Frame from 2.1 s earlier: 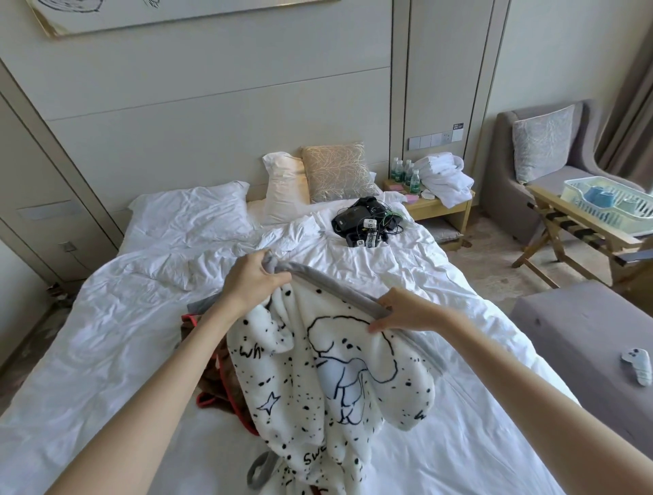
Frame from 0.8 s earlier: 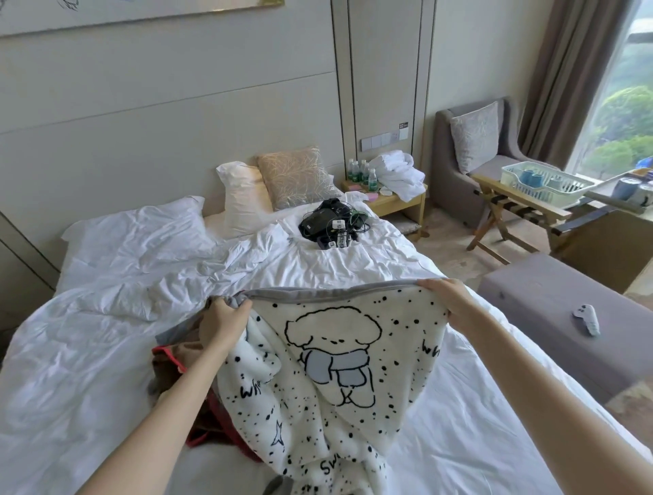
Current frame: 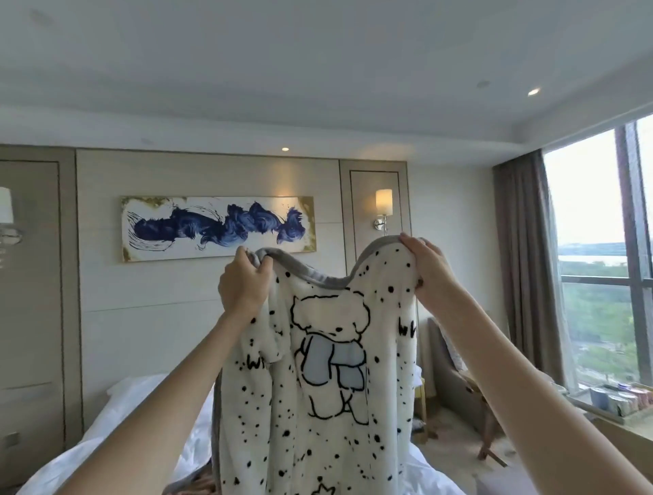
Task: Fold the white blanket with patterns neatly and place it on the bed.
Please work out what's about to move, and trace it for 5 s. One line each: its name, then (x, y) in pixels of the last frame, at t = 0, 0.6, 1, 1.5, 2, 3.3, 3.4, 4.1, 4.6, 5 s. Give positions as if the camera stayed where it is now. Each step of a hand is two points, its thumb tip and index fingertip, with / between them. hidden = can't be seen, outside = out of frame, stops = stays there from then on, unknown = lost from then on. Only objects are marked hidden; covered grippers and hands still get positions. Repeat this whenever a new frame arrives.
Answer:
white patterned blanket with gray trim: (318, 393) (385, 490) outside outside outside outside outside outside outside outside
left hand: (263, 257)/(254, 268) (296, 333)/(280, 341) (305, 430)/(295, 435) (317, 426)/(305, 419) (313, 493)/outside (329, 487)/(331, 481) (324, 479)/(327, 475) outside/(276, 482) outside outside/(206, 487)
right hand: (400, 236)/(396, 242) (458, 341)/(471, 349) (457, 416)/(471, 431) (423, 413)/(428, 425) (377, 473)/(383, 467) outside outside outside outside (419, 472)/(417, 468)

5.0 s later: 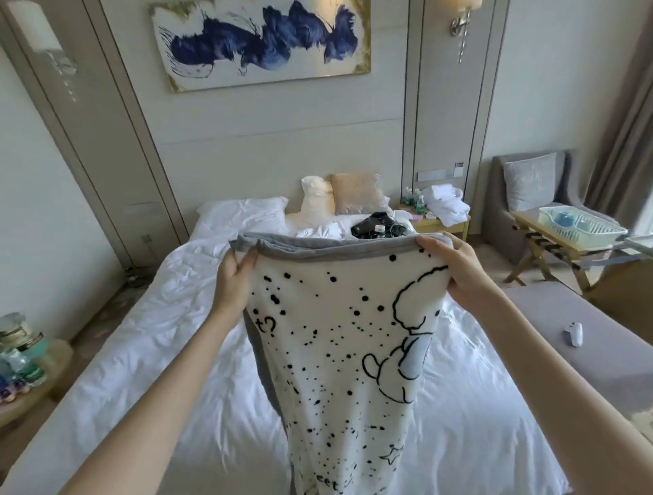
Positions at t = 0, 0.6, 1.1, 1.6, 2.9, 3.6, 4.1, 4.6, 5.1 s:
white patterned blanket with gray trim: (342, 367) (358, 394) (337, 359) (333, 395) (369, 286) (371, 304) (371, 335) (369, 345) (369, 355)
left hand: (255, 243)/(258, 240) (252, 270)/(251, 270) (214, 217)/(219, 209) (247, 282)/(252, 275) (341, 251)/(339, 254) (341, 284)/(333, 284) (349, 349)/(343, 358) (364, 374)/(357, 383) (351, 401)/(342, 410)
right hand: (418, 238)/(419, 238) (428, 253)/(446, 251) (471, 187)/(453, 189) (408, 263)/(418, 264) (393, 248)/(396, 247) (388, 279)/(399, 272) (368, 364)/(370, 361) (356, 419)/(363, 414) (386, 422)/(389, 421)

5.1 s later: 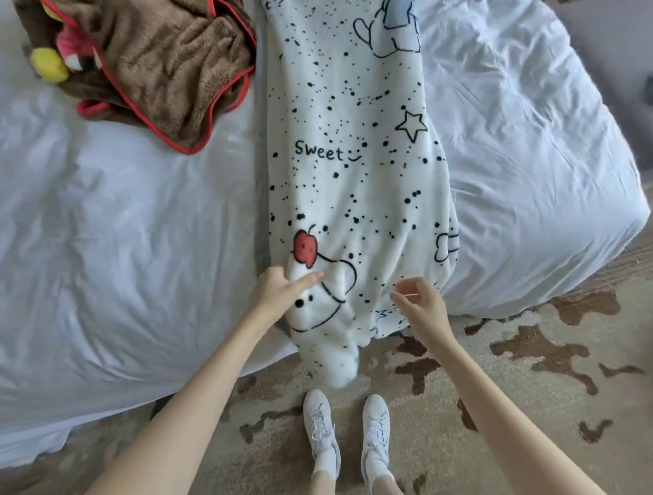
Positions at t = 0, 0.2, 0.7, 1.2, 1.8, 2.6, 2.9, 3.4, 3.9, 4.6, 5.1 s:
white patterned blanket with gray trim: (357, 173) (359, 177) (359, 187) (359, 193) (361, 190) (360, 183) (351, 182) (351, 181) (357, 191) (364, 214) (393, 179)
left hand: (325, 272)/(310, 283) (333, 285)/(316, 287) (305, 291)/(288, 295) (282, 293)/(278, 311) (362, 296)/(380, 301) (263, 268)/(263, 286) (284, 283)/(279, 302) (297, 320)/(285, 301) (305, 323)/(268, 310) (334, 350)/(329, 330) (339, 385)/(335, 386)
right hand: (392, 293)/(396, 288) (332, 350)/(342, 315) (407, 322)/(408, 317) (403, 341)/(401, 342) (354, 317)/(364, 320) (350, 345)/(363, 331) (351, 342)/(362, 331) (309, 394)/(302, 338) (402, 292)/(445, 268) (431, 376)/(423, 365) (520, 360)/(502, 360)

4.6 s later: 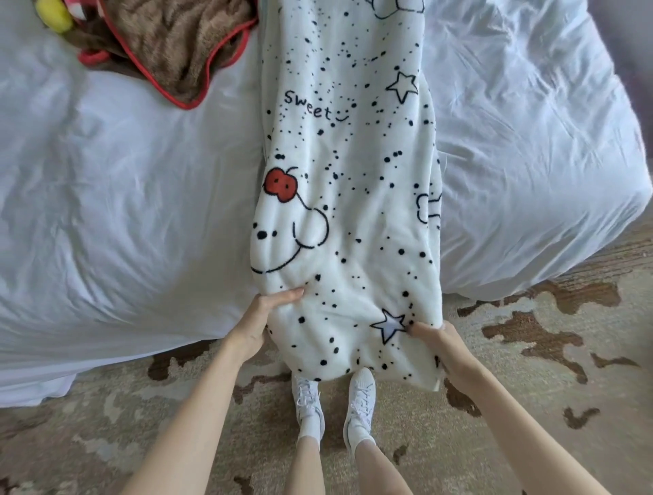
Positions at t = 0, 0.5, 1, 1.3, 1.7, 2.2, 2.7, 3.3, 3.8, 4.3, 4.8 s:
white patterned blanket with gray trim: (349, 168) (367, 117) (357, 22) (346, 28) (350, 26) (349, 25) (351, 11) (353, 33) (353, 24) stops
left hand: (308, 294)/(307, 280) (297, 309)/(299, 318) (242, 111)/(261, 116) (251, 53)/(246, 63) (311, 72)/(297, 65) (312, 32)/(289, 65) (309, 41)/(297, 92) (315, 105)/(292, 117) (296, 91)/(282, 93) (282, 88)/(271, 84) (332, 192)/(322, 158)
right hand: (404, 330)/(399, 323) (481, 303)/(465, 306) (485, 87)/(498, 88) (438, 51)/(439, 68) (379, 67)/(386, 41) (410, 60)/(429, 79) (395, 96)/(423, 122) (408, 168)/(419, 178) (420, 98)/(425, 115) (439, 98)/(440, 105) (388, 183)/(394, 162)

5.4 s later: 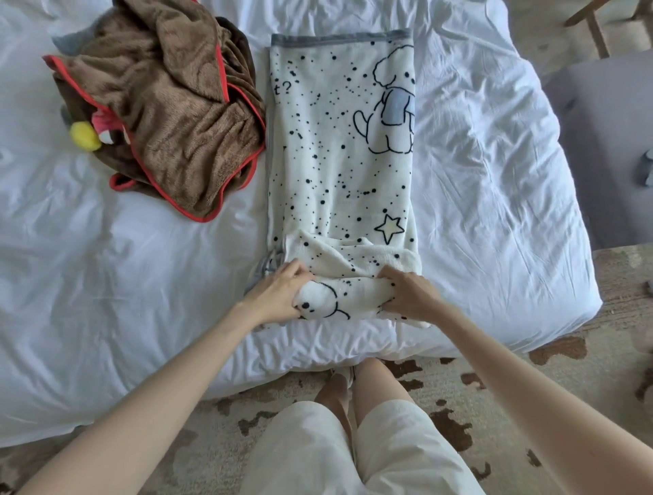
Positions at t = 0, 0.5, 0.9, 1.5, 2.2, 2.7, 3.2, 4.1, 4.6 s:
white patterned blanket with gray trim: (342, 189) (345, 139) (344, 134) (342, 132) (344, 133) (356, 127) (360, 116) (453, 116) (462, 110)
left hand: (298, 310)/(315, 279) (295, 154)/(285, 134) (290, 167)/(275, 170) (327, 225)/(324, 194) (320, 206)/(329, 185) (318, 114)/(325, 94) (326, 96)/(286, 78) (404, 100)/(374, 113) (341, 92)/(337, 103)
right hand: (384, 305)/(380, 283) (391, 155)/(406, 150) (399, 171)/(407, 170) (371, 226)/(368, 197) (373, 202)/(370, 192) (393, 122)/(397, 105) (407, 113)/(427, 133) (523, 104)/(534, 121) (437, 102)/(458, 83)

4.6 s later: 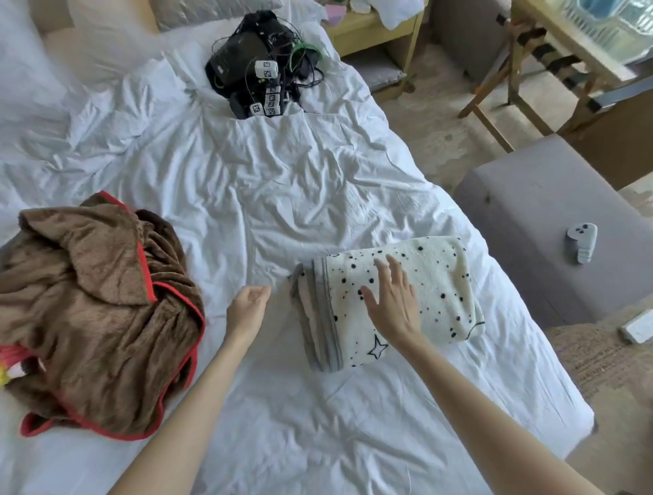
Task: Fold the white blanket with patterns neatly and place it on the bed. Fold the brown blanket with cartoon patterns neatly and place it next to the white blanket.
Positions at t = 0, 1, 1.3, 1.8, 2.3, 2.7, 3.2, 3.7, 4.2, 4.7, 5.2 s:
white patterned blanket with gray trim: (388, 301) (330, 313) stops
brown blanket with red trim: (102, 311) (96, 311) (95, 317) (87, 327) outside outside outside outside hidden (127, 384) (115, 352)
left hand: (268, 286)/(267, 294) (156, 393)/(151, 396) (132, 396)/(122, 406) outside unknown
right hand: (364, 285)/(378, 259) (198, 351)/(171, 333) (187, 349)/(192, 347) (208, 287)/(216, 281) unknown

